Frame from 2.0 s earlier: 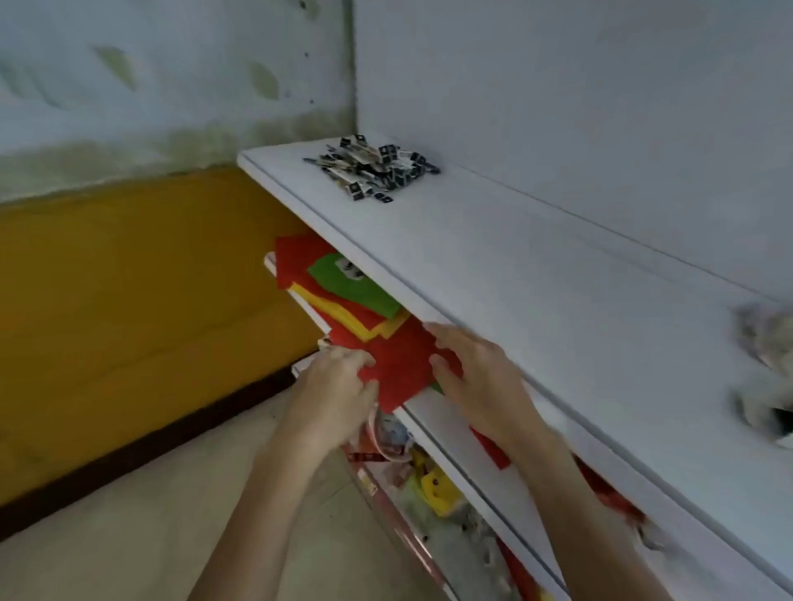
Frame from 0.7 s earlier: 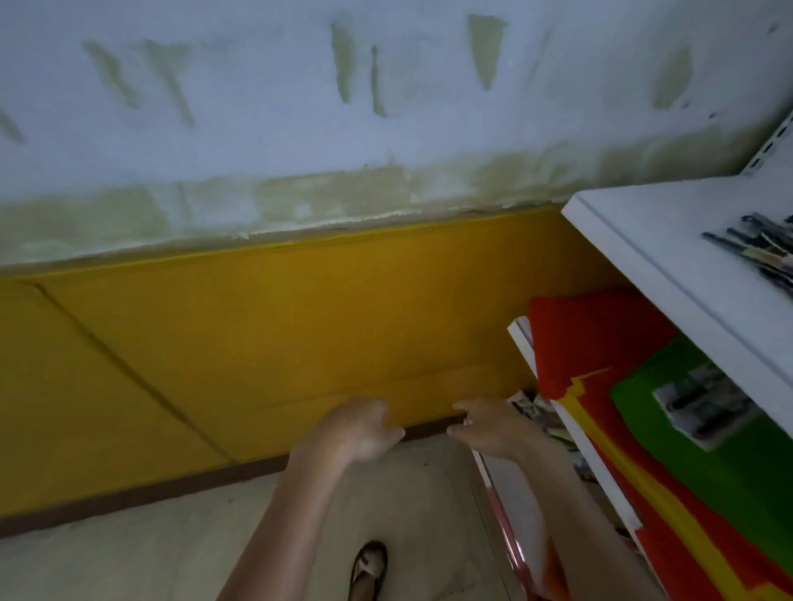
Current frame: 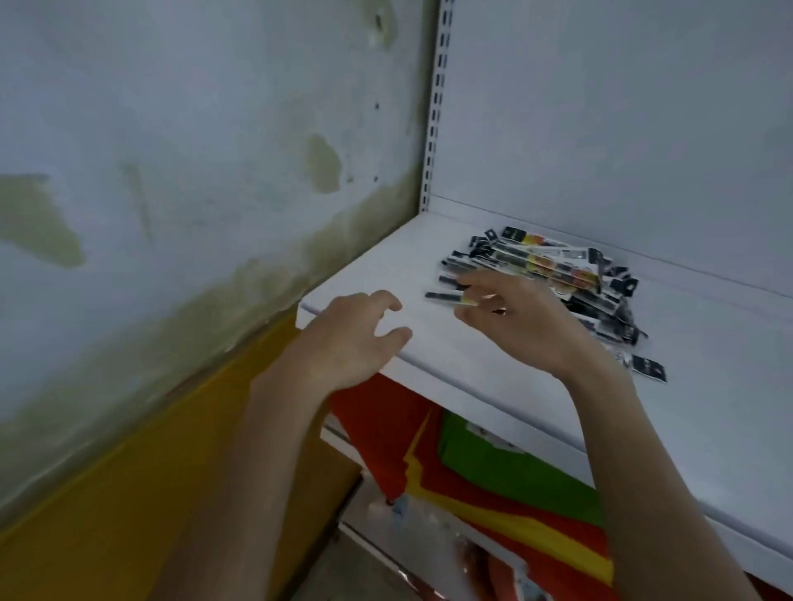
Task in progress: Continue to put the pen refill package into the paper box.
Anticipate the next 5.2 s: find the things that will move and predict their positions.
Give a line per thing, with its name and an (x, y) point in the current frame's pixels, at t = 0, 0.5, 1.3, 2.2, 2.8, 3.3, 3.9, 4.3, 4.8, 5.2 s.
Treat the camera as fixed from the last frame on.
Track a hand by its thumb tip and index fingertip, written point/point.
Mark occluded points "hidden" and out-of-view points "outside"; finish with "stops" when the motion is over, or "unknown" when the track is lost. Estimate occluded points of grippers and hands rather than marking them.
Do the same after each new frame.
pair of pen refill packages: hidden (507, 300) (484, 256) (641, 272) hidden hidden outside outside hidden hidden
left hand: (414, 318)/(408, 294) (486, 299)/(496, 283) (503, 242)/(504, 262) (629, 284)/(642, 314) unknown
right hand: (453, 303)/(448, 272) (546, 324)/(543, 299) (489, 281)/(479, 269) (772, 378)/(792, 396) unknown

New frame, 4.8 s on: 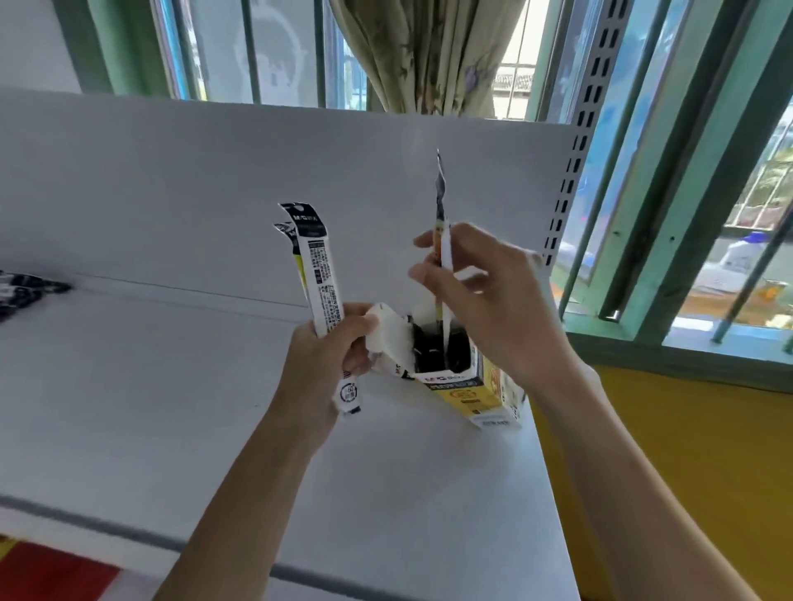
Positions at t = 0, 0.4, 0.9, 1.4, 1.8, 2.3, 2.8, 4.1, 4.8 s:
yellow and white paper box: (468, 384) (480, 390) (447, 368) (418, 375) (416, 376) (416, 382) (420, 379) (462, 412) hidden
pair of pen refill packages: (325, 307) (332, 311) (287, 313) (290, 306) (330, 317) (349, 347) (362, 366) hidden hidden
black-topped pen refill package: (444, 260) (465, 285) (380, 345) hidden hidden hidden hidden hidden hidden
left hand: (371, 323)/(379, 320) (380, 323)/(392, 318) (319, 307)/(338, 320) (324, 306)/(345, 307) (369, 328)/(351, 324) (380, 364)/(376, 354) (380, 356)/(357, 338) (276, 458)/(289, 429) unknown
right hand: (412, 262)/(414, 248) (447, 309)/(438, 296) (425, 406)/(434, 332) (405, 402)/(414, 336) (401, 401)/(409, 338) (402, 407)/(408, 343) (404, 400)/(412, 341) (339, 435)/(322, 388) outside

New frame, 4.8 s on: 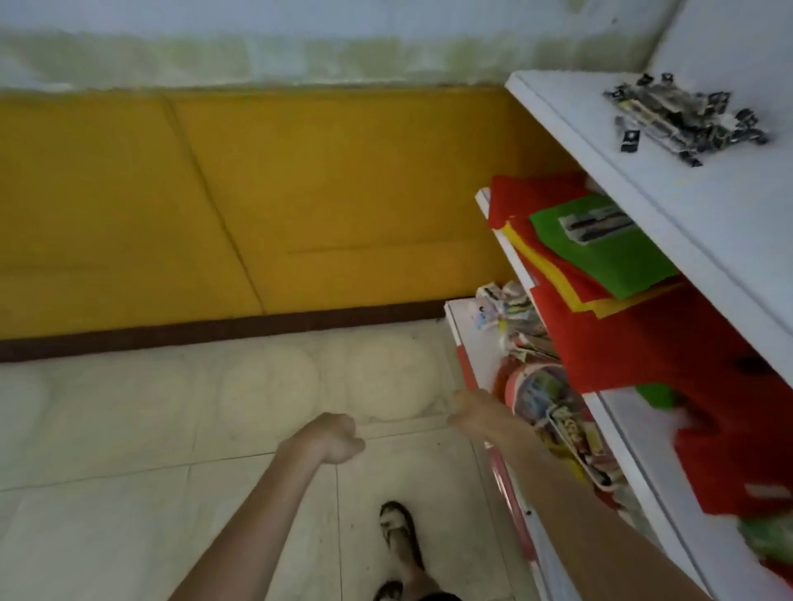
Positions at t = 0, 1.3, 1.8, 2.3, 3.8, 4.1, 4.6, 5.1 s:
pair of pen refill packages: hidden hidden hidden (625, 112) (592, 56) (613, 60) (750, 141) outside
black-topped pen refill package: hidden hidden hidden hidden (624, 96) (666, 87) (791, 229) outside
left hand: (367, 436)/(354, 427) (431, 157)/(427, 166) (565, 59)/(573, 62) (610, 116)/(649, 100) (609, 46)/(612, 51) (632, 50)/(632, 59) (750, 138)/(737, 156) outside
right hand: (452, 422)/(449, 414) (454, 182)/(456, 191) (603, 67)/(615, 64) (612, 120)/(617, 122) (648, 97)/(651, 89) (674, 81)/(679, 82) outside outside

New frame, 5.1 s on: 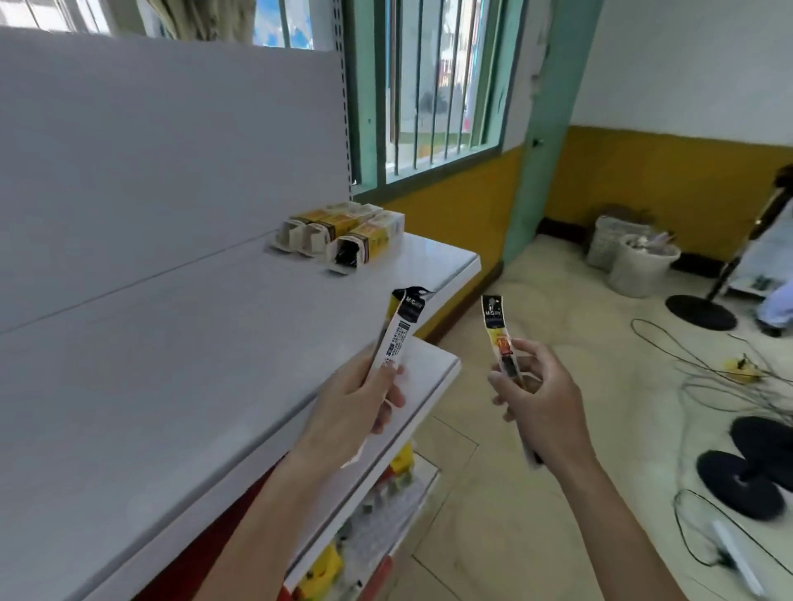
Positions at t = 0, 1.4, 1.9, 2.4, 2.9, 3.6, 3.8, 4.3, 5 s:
yellow and white paper box: (368, 240) (387, 202) (394, 193) (391, 195) (387, 197) (371, 204) (370, 201) (367, 202) (356, 214)
pair of pen refill packages: (390, 353) (320, 211) (332, 174) (329, 175) (320, 179) (353, 112) (338, 140) (306, 163) (306, 165)
black-topped pen refill package: (511, 374) (390, 122) (389, 119) (401, 109) (363, 159) hidden hidden hidden hidden
left hand: (390, 360)/(407, 371) (332, 204)/(332, 204) (343, 169)/(348, 168) (342, 173)/(347, 173) (331, 174)/(335, 174) (356, 116)/(374, 99) (348, 124)/(348, 134) (304, 154)/(321, 160) (313, 156)/(320, 172)
right hand: (492, 370)/(500, 342) (389, 119)/(384, 114) (377, 131)/(384, 118) (393, 130)/(386, 116) (372, 169)/(365, 156) (362, 219)/(354, 191) (365, 218)/(352, 193) (367, 216)/(349, 194) (352, 234)/(337, 205)

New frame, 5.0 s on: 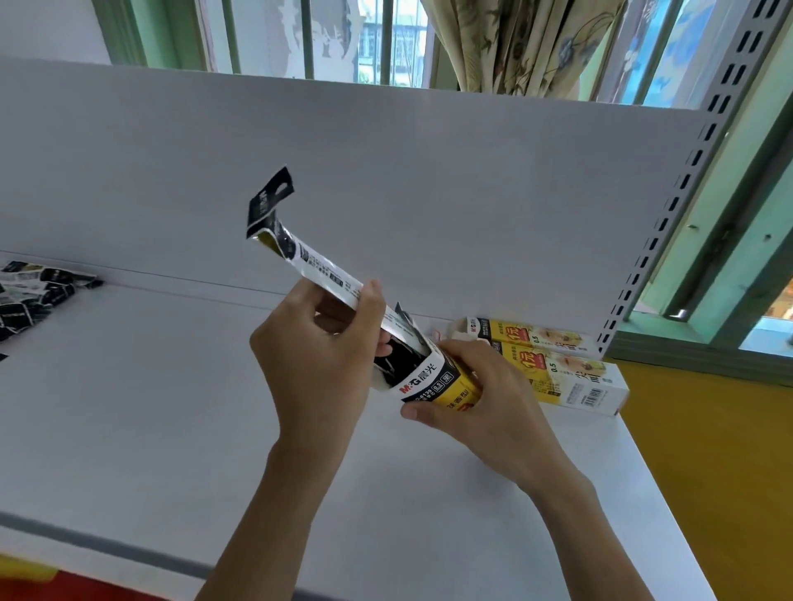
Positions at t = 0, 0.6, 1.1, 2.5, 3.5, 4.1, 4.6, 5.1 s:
yellow and white paper box: (444, 384) (445, 379) (450, 373) (479, 381) (550, 424) (559, 443) (517, 509) hidden
pair of pen refill packages: (337, 278) (342, 282) (368, 302) hidden hidden hidden hidden hidden
left hand: (367, 270)/(366, 298) (371, 269)/(372, 292) (394, 271)/(400, 326) (441, 367)/(455, 355) (489, 425)/(521, 423) (417, 498)/(438, 476) outside unknown
right hand: (397, 409)/(422, 350) (399, 404)/(424, 345) (406, 403)/(432, 342) (422, 410)/(446, 351) (481, 429)/(494, 360) (488, 403)/(489, 371) outside outside

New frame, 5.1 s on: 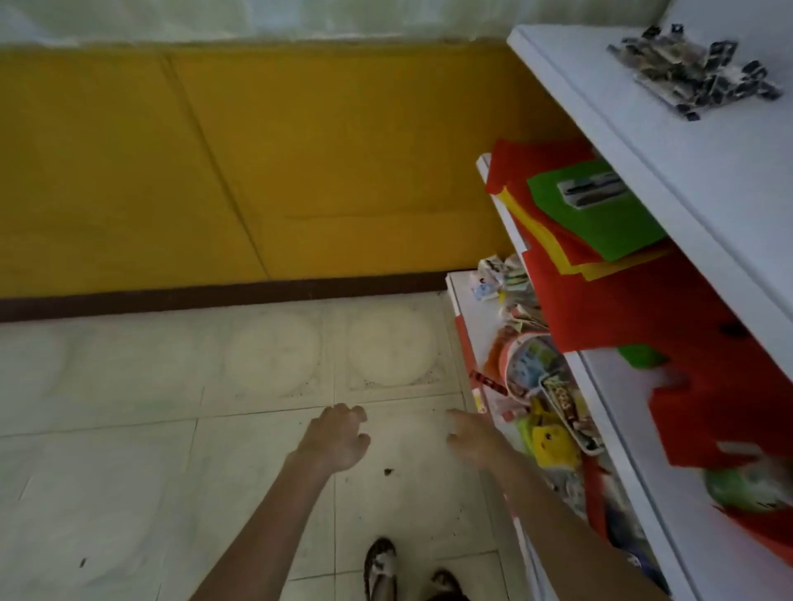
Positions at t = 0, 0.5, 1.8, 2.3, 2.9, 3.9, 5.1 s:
black-topped pen refill package: hidden hidden hidden hidden hidden outside (588, 29)
black-topped pen refill package: hidden hidden hidden hidden (633, 62) (642, 23) (592, 34)
left hand: (365, 429)/(364, 410) (353, 357)/(345, 351) (435, 136)/(430, 147) outside (617, 33)/(637, 27) outside outside
right hand: (451, 433)/(447, 408) (409, 293)/(404, 280) (453, 152)/(458, 159) outside/(532, 4) (639, 62)/(638, 63) (668, 10)/(655, 9) (645, 59)/(642, 75)

